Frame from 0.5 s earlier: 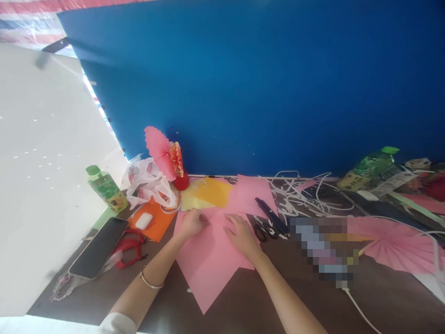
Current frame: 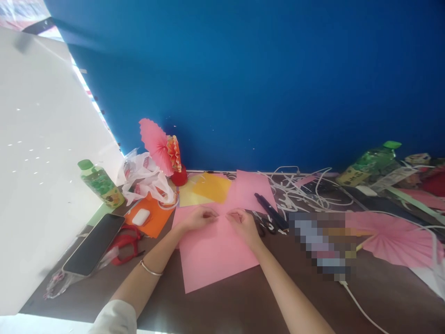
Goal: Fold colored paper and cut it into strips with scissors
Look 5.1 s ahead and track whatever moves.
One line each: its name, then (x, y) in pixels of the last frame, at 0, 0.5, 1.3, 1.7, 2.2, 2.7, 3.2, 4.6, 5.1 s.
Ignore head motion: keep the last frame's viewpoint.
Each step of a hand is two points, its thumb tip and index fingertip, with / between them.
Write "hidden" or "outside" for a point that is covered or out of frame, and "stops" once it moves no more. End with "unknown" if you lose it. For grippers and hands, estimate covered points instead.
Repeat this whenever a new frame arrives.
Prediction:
pink paper sheet: (217, 250) (214, 250) (214, 238) (228, 204) (249, 239) (217, 213) (217, 211) (202, 217) (208, 216)
pink paper sheet: hidden hidden hidden hidden hidden (246, 203) (245, 204) (251, 186) (254, 189)
left hand: (216, 219)/(219, 221) (213, 217)/(215, 221) (204, 206)/(209, 204) (212, 218)/(198, 196) (227, 232)/(229, 221) (198, 203)/(195, 211) (197, 203)/(193, 211) (193, 207)/(193, 195) (191, 204)/(197, 202)
right hand: (227, 216)/(228, 216) (226, 216)/(228, 216) (236, 216)/(236, 205) (249, 208)/(246, 203) unknown

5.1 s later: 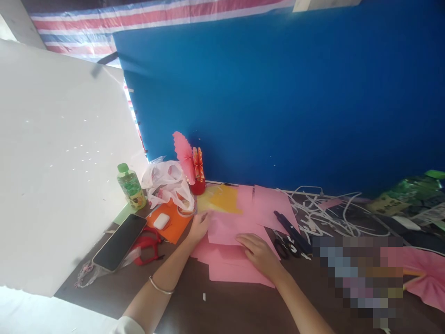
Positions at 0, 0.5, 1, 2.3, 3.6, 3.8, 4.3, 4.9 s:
pink paper sheet: (228, 229) (238, 230) (238, 229) (240, 217) stops
orange paper sheet: (172, 222) (172, 222) (172, 222) (172, 222) (198, 219) (217, 228) (230, 232) (231, 233)
left hand: (211, 215)/(216, 214) (223, 243)/(226, 239) (220, 242)/(225, 242) (198, 227)/(206, 218) (206, 234)/(212, 234) (224, 252)/(227, 252) (215, 237)/(219, 238) (216, 236)/(218, 237)
right hand: (246, 246)/(233, 240) (246, 243)/(239, 242) (245, 245)/(239, 245) (245, 245)/(242, 246) (247, 243)/(240, 232) (242, 248)/(232, 236) (250, 244)/(242, 238) (244, 245)/(240, 237)

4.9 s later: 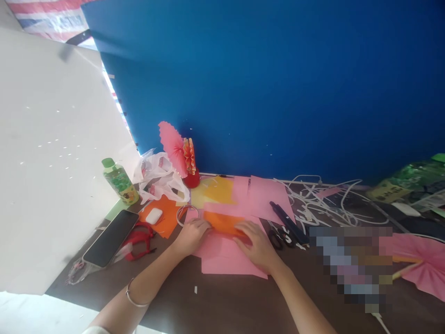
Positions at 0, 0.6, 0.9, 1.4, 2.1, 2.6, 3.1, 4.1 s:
left hand: (209, 229)/(211, 229) (215, 235)/(221, 223) (207, 233)/(217, 232) (213, 234)/(218, 234) (210, 228)/(212, 229) (208, 225)/(211, 229) (209, 228)/(209, 224) (210, 226)/(205, 229)
right hand: (237, 238)/(234, 229) (245, 236)/(232, 229) (240, 235)/(231, 233) (235, 237)/(227, 239) (237, 232)/(238, 238) (237, 231)/(241, 237) stops

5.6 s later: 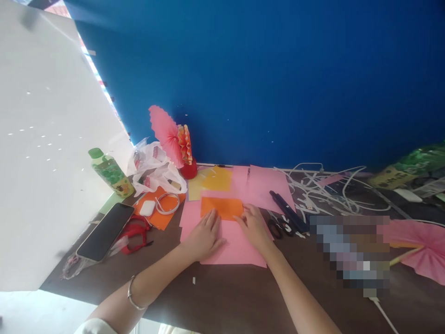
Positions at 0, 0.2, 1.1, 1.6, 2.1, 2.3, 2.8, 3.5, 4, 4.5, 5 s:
orange paper sheet: (222, 209) (222, 209) (222, 208) (222, 208) (222, 209) (222, 210) (222, 207) (226, 202) (228, 214) (225, 219) (225, 221)
left hand: (225, 240)/(220, 217) (226, 240)/(220, 217) (228, 245)/(221, 216) (225, 241)/(220, 215) (207, 222)/(206, 209) (207, 220)/(211, 218) (205, 213)/(207, 216) (203, 207)/(198, 203) (214, 217)/(206, 209) (212, 229)/(223, 226) (212, 229)/(224, 229)
right hand: (236, 216)/(241, 223) (238, 214)/(240, 216) (237, 231)/(238, 218) (227, 232)/(224, 217) (225, 233)/(225, 217) (231, 228)/(226, 221) (238, 218)/(240, 222) (247, 214)/(250, 215) (230, 228)/(221, 226) (229, 230)/(221, 229) (230, 235)/(226, 239)

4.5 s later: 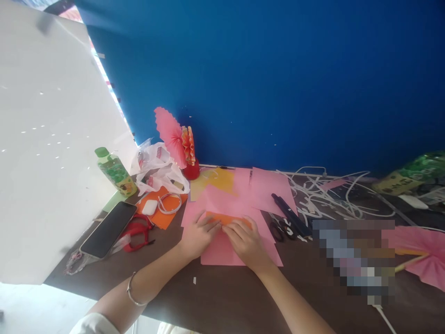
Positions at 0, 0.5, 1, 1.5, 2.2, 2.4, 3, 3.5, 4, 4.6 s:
orange paper sheet: (227, 220) (227, 222) (225, 217) (219, 206) (220, 219) (221, 220) (240, 215) (223, 220) (228, 214) (228, 220)
left hand: (213, 229)/(225, 227) (213, 230)/(226, 230) (205, 220)/(215, 217) (203, 214)/(211, 212) (217, 227)/(219, 228) (216, 228)/(215, 230) (206, 221)/(207, 223) (209, 213)/(209, 203) (211, 215)/(212, 213) (216, 226)/(223, 226)
right hand: (231, 231)/(222, 230) (231, 236)/(228, 240) (244, 229)/(241, 235) (248, 223)/(244, 218) (232, 229)/(224, 230) (236, 229)/(227, 229) (259, 223)/(249, 222) (239, 230)/(230, 229) (239, 228)/(231, 227) (232, 231)/(227, 232)

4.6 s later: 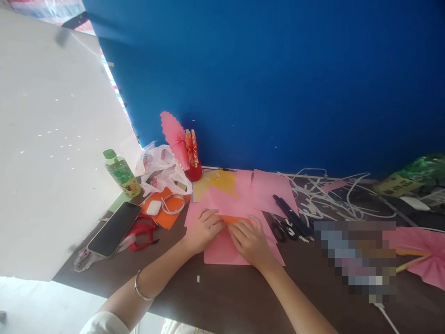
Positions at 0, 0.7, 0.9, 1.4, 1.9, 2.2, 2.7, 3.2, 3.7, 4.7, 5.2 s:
orange paper sheet: (231, 220) (229, 218) (217, 209) (224, 218) stops
left hand: (219, 226)/(226, 226) (209, 214)/(214, 216) (201, 208)/(207, 209) (214, 223)/(220, 222) (214, 226)/(217, 227) (215, 227)/(218, 227) (211, 221)/(210, 222) (207, 219)/(206, 214) (218, 240)/(224, 223) (228, 253)/(226, 225) (226, 246)/(227, 225)
right hand: (234, 231)/(229, 231) (247, 228)/(246, 235) (258, 222)/(256, 227) (236, 230)/(233, 231) (233, 231)/(233, 232) (227, 229)/(225, 233) (230, 224)/(232, 230) (230, 222)/(237, 232) (233, 223)/(239, 231) (240, 229)/(239, 232) (240, 232)/(232, 231)

